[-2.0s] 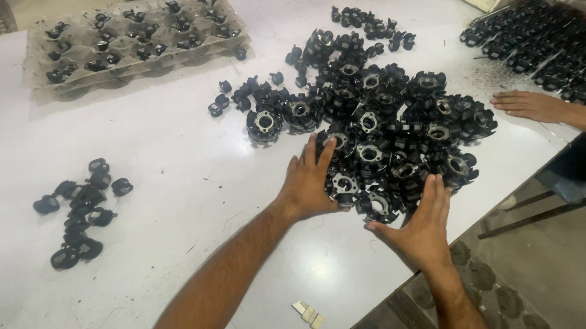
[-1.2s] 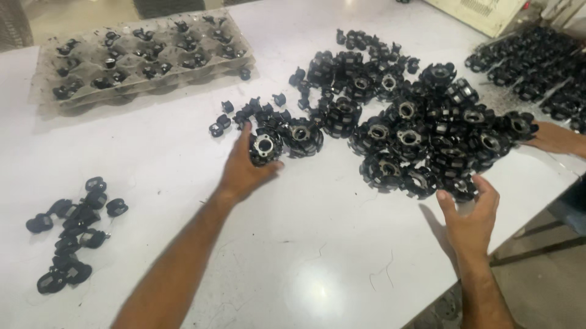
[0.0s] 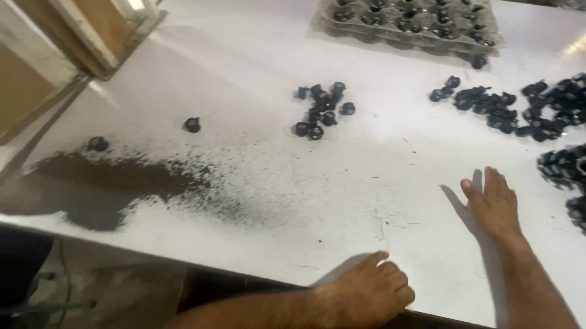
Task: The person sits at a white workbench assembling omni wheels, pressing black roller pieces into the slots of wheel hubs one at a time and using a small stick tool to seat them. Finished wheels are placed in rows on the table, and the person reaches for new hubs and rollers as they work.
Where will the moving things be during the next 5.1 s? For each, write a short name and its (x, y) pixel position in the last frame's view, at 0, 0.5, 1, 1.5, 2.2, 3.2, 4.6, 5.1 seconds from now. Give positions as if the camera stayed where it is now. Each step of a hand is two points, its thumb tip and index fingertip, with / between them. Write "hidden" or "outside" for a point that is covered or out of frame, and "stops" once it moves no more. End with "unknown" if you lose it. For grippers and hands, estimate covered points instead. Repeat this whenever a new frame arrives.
small blade tool with cream handle: hidden outside (320, 244) (313, 245) (361, 254) (367, 257) (359, 206) (386, 251)
black roller: (98, 143) (98, 143) (98, 143) (105, 123) hidden hidden hidden hidden
handful of black rollers: (309, 127) (309, 127) (309, 127) (309, 127) (318, 124) (315, 211) stops
black roller: hidden hidden hidden hidden hidden (323, 235) (359, 281) (347, 269)
left hand: (398, 313)/(399, 299) outside (321, 254)/(317, 245) (123, 94)/(113, 96) (335, 140)/(328, 128) (316, 244)/(300, 226) (353, 297)/(364, 281) (342, 282)/(343, 262)
right hand: (457, 172)/(485, 155) (200, 207)/(210, 168) (314, 323)/(298, 318) (329, 266)/(329, 242) (363, 262)/(364, 247) (369, 263)/(374, 255) (367, 217)/(364, 211) (393, 261)/(383, 250)

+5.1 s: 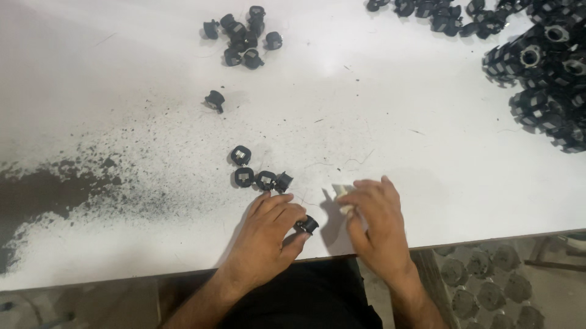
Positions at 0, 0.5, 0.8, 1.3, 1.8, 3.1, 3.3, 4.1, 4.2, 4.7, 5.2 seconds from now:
small blade tool with cream handle: (343, 196) (322, 217) (327, 220) (326, 264) (322, 266) (323, 225) (320, 228) (319, 233) (318, 232) (321, 273) (352, 222)
black roller: (307, 225) (313, 229) (310, 236) (313, 239) (312, 241) (310, 239) (306, 244) (304, 248) (303, 247) (312, 250) (339, 206)
left hand: (304, 239)/(302, 219) (303, 251)/(309, 228) (299, 255)/(299, 243) (305, 255)/(303, 246) (309, 257)/(307, 251) (290, 250)/(308, 221) (292, 247)/(292, 237) (289, 250)/(287, 243) (288, 252)/(284, 247) (301, 262)/(293, 260) (284, 220)/(266, 191)
right hand: (351, 206)/(339, 198) (308, 248)/(318, 224) (310, 253)/(323, 231) (319, 263)/(326, 259) (314, 267)/(319, 264) (310, 254)/(320, 231) (306, 259)/(314, 237) (303, 263)/(310, 241) (304, 263)/(311, 241) (315, 275)/(320, 269) (351, 233)/(357, 226)

